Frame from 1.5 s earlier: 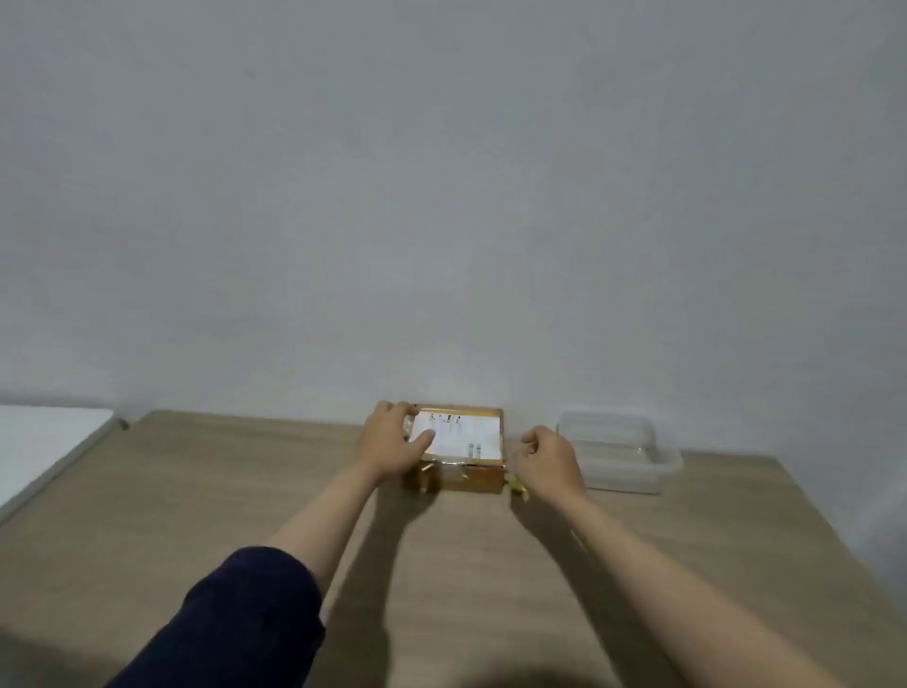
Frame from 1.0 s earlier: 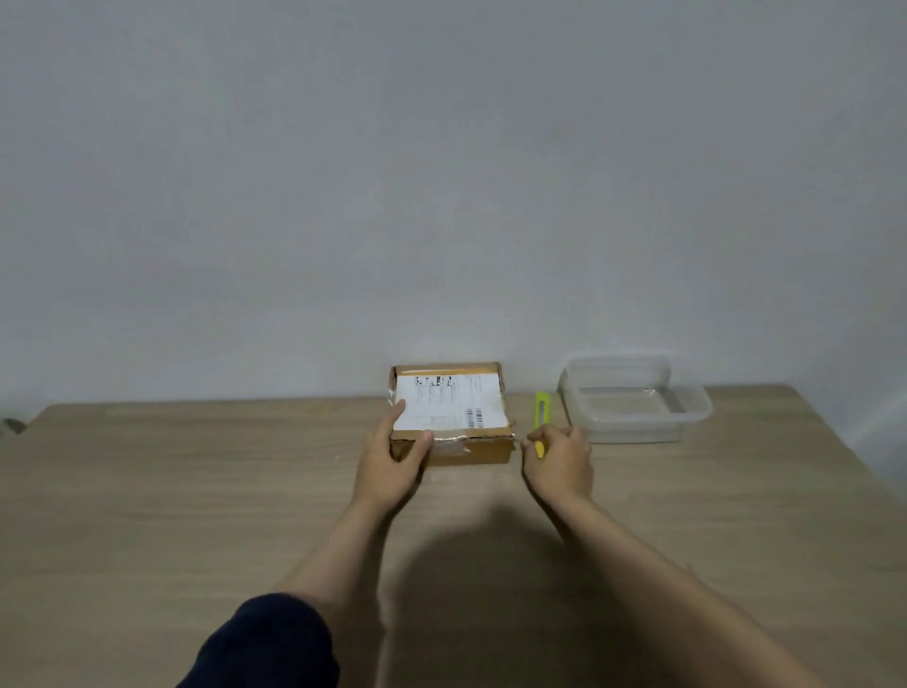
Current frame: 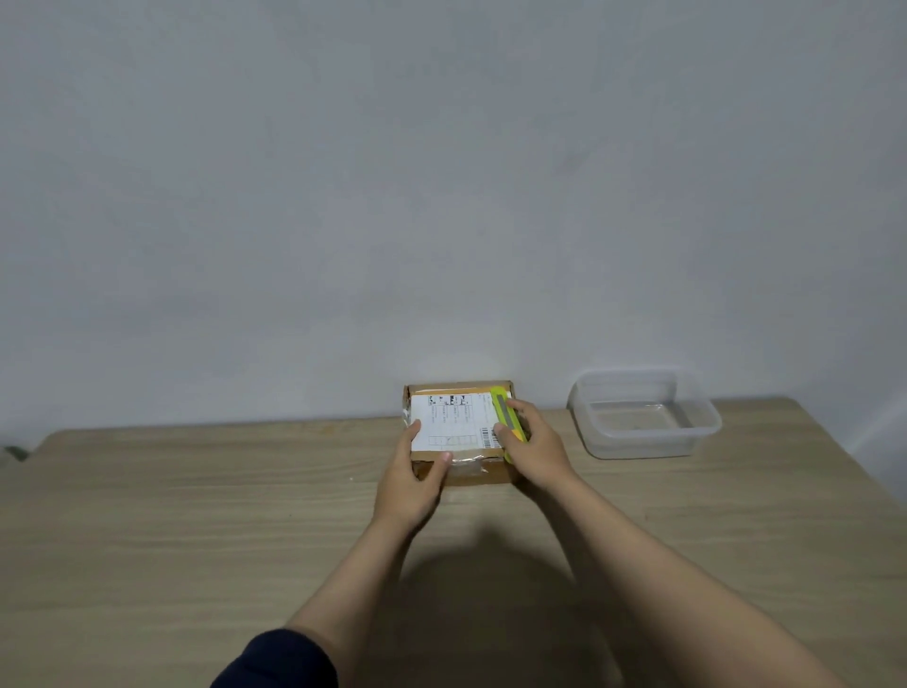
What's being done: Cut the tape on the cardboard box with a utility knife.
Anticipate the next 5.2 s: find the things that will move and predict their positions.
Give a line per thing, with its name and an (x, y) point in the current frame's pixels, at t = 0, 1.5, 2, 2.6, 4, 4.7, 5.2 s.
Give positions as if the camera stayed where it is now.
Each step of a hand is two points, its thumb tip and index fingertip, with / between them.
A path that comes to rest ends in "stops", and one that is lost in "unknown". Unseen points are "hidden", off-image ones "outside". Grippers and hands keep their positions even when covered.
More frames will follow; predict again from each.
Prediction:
cardboard box with white label: (459, 433) (496, 607) (492, 602) (492, 608) stops
yellow-green utility knife: (509, 421) (630, 617) (612, 613) (591, 621) (605, 660) (596, 609) (603, 622)
left hand: (448, 456)/(421, 423) (473, 671)/(433, 600) (470, 660)/(430, 596) (470, 661)/(429, 594) (473, 665)/(423, 593) stops
right hand: (496, 427)/(502, 403) (619, 616)/(611, 582) (615, 617)/(599, 582) (601, 633)/(585, 602) (612, 664)/(606, 650) (604, 620)/(590, 588) (610, 623)/(599, 604)

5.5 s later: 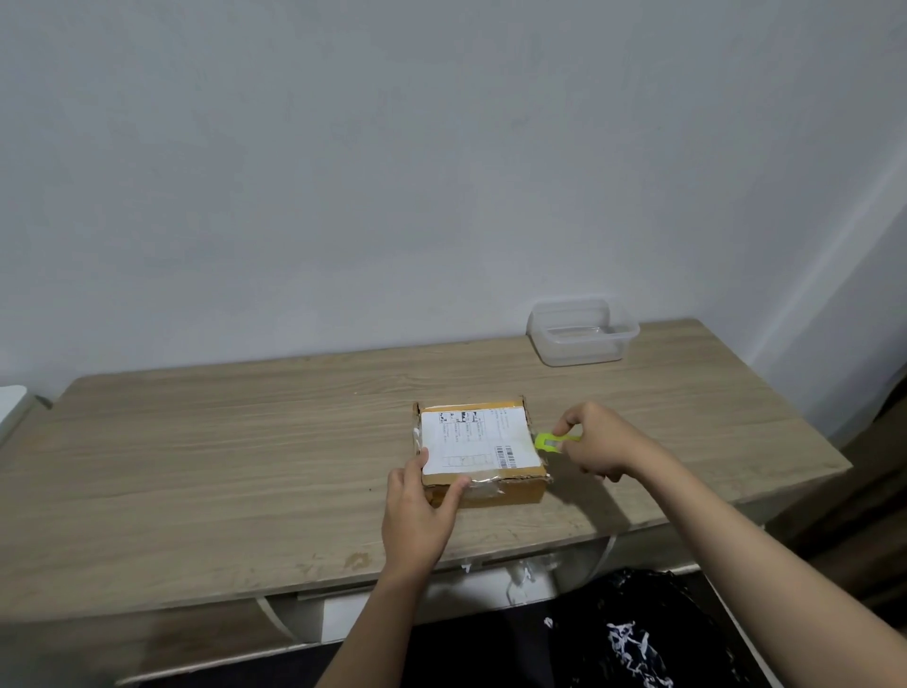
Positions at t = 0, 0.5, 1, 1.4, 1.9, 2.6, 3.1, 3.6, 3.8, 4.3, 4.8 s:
yellow-green utility knife: (558, 443) (565, 456) (574, 470) (574, 467) (576, 470) (579, 457) (569, 442) (552, 438) (555, 441) (557, 451) (573, 477)
left hand: (466, 475)/(426, 448) (465, 476)/(427, 449) (481, 483)/(450, 441) (481, 486)/(448, 445) (481, 486)/(447, 447) (482, 483)/(449, 445) (493, 485)/(451, 446) stops
right hand: (561, 443)/(557, 435) (571, 454)/(567, 451) (579, 468)/(573, 457) (577, 463)/(569, 452) (577, 468)/(573, 457) (582, 455)/(578, 448) (572, 444)/(567, 435) (553, 443)/(549, 437) (555, 438)/(557, 440) (558, 452)/(557, 450) (577, 477)/(571, 469)

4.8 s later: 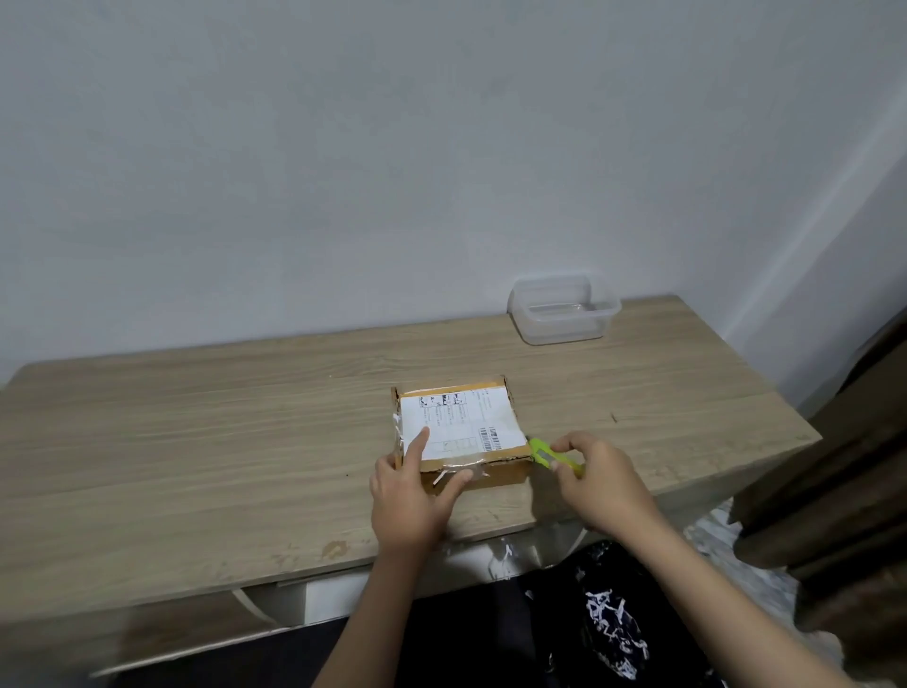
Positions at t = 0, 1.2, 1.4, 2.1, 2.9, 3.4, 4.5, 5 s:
cardboard box with white label: (461, 434) (483, 452) (483, 452) (482, 445) (492, 460) (508, 465) stops
yellow-green utility knife: (554, 458) (562, 440) (559, 440) (599, 463) (579, 466) (616, 466) (582, 455) (591, 474)
left hand: (472, 473)/(426, 429) (484, 510)/(446, 439) (483, 508)/(443, 440) (490, 501)/(440, 442) (473, 494)/(444, 428) (490, 510)/(447, 464) (492, 507)/(453, 469) (491, 508)/(454, 471)
right hand: (558, 458)/(552, 450) (565, 443)/(561, 430) (559, 446)/(555, 434) (595, 469)/(589, 460) (579, 473)/(574, 460) (619, 472)/(612, 457) (589, 463)/(583, 453) (590, 476)/(588, 467)

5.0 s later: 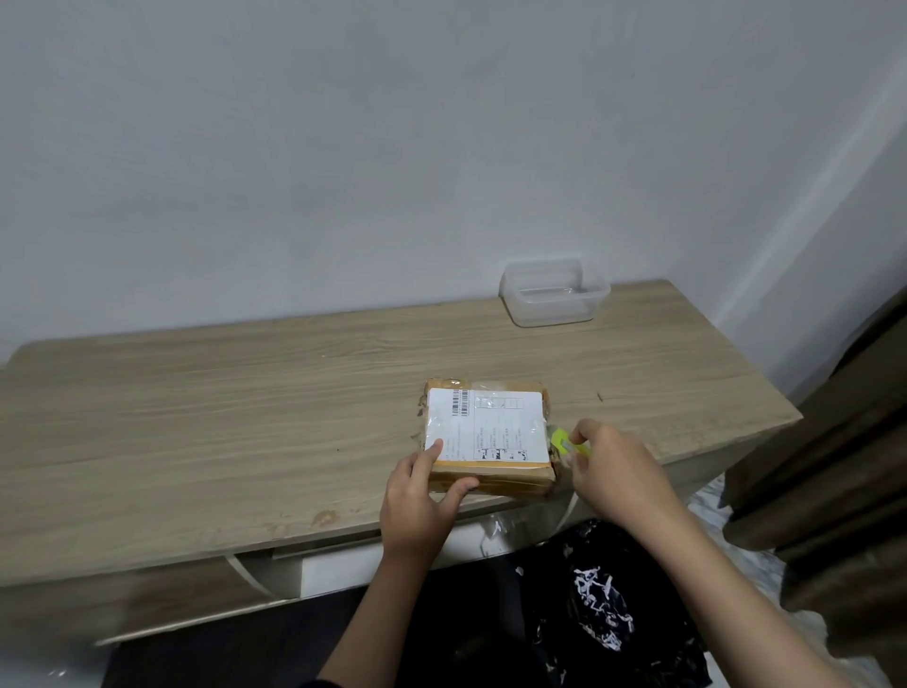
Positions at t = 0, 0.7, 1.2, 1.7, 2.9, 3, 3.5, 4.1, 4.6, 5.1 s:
cardboard box with white label: (488, 438) (483, 436) (483, 438) (483, 435) (458, 422) (458, 420) (433, 401) (416, 388) (389, 388) (391, 383)
yellow-green utility knife: (571, 445) (570, 458) (595, 460) (565, 427) (573, 450) (570, 441) (550, 413) (526, 396) (498, 359) (484, 320)
left hand: (475, 479)/(441, 445) (479, 478)/(439, 447) (474, 481)/(438, 443) (474, 479)/(438, 450) (431, 449)/(387, 428) (493, 458)/(420, 424) (403, 456)/(400, 413) (429, 436)/(417, 402) (353, 434)/(341, 395) (389, 425)/(347, 390)
right hand: (570, 448)/(569, 440) (567, 464)/(567, 453) (594, 459)/(590, 447) (564, 432)/(562, 419) (575, 452)/(566, 437) (580, 444)/(567, 424) (569, 419)/(546, 393) (542, 401)/(520, 376) (501, 363)/(498, 344) (484, 334)/(486, 321)

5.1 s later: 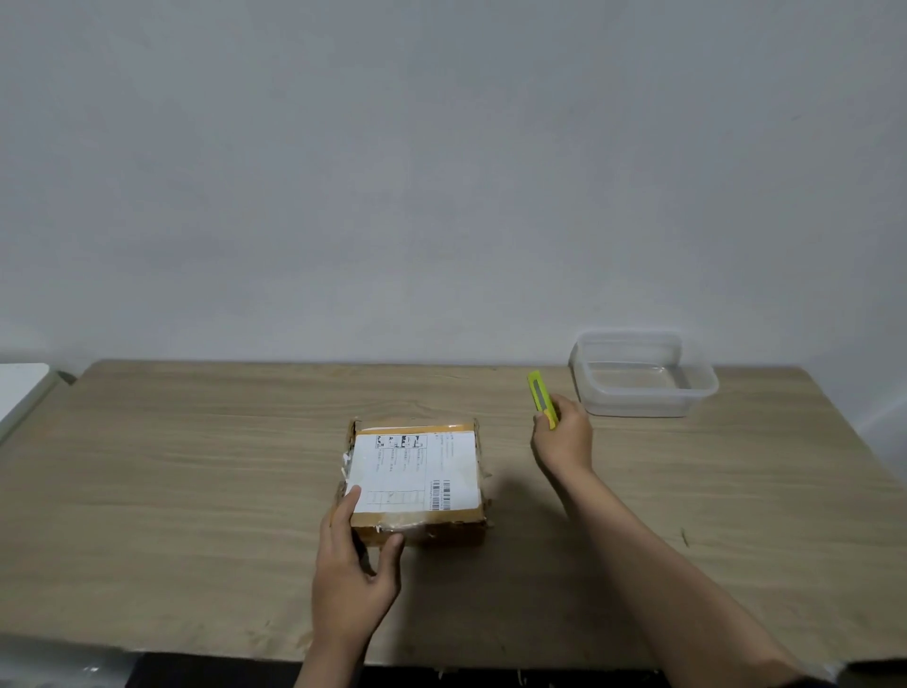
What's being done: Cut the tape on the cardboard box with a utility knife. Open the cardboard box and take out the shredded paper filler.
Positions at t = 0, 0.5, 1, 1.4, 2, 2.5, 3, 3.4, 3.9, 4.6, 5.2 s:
cardboard box with white label: (415, 481) (416, 481) (413, 487) (430, 563) (438, 548) stops
bunch of white shredded paper: hidden hidden hidden (417, 568) (417, 568) (441, 533) (442, 537) (440, 540) (438, 526) (438, 529) (438, 514)
left hand: (402, 540)/(360, 488) (398, 535)/(359, 484) (403, 536)/(329, 483) (403, 587)/(363, 532) (409, 590)/(361, 532) (435, 558)/(413, 475) (413, 560)/(431, 482) (442, 561)/(439, 501) (439, 554)/(429, 489) (428, 553)/(424, 504) (431, 564)/(431, 472)
right hand: (541, 419)/(546, 401) (541, 417)/(550, 404) (452, 530)/(456, 482) (490, 511)/(512, 474) (489, 436)/(508, 418) (452, 583)/(480, 482) (445, 590)/(456, 509) (444, 570)/(448, 501) (447, 563)/(472, 497) (434, 569)/(458, 488) (425, 566)/(452, 470)

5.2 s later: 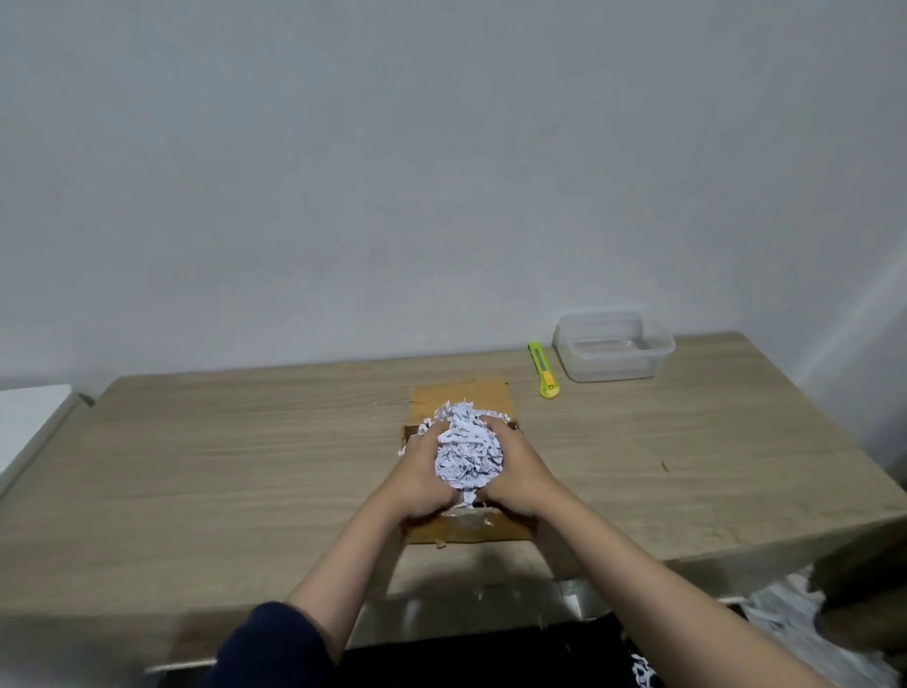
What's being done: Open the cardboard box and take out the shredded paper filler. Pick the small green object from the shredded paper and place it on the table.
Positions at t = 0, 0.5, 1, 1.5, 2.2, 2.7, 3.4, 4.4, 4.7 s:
bunch of white shredded paper: (468, 451) (488, 399) (684, 402) (718, 445) (732, 451) (706, 447) (713, 448) stops
left hand: (463, 500)/(451, 434) (474, 443)/(466, 372) (665, 445)/(637, 383) (719, 490)/(662, 410) (669, 438)/(678, 424) (673, 476)/(676, 441) (695, 490)/(684, 451) (673, 514)/(659, 472) (672, 516)/(658, 474)
right hand: (460, 500)/(470, 427) (488, 447)/(485, 366) (678, 452)/(659, 380) (716, 486)/(693, 416) (743, 445)/(737, 437) (729, 467)/(717, 454) (735, 479)/(726, 469) (732, 479)/(719, 455) (717, 487)/(699, 478)

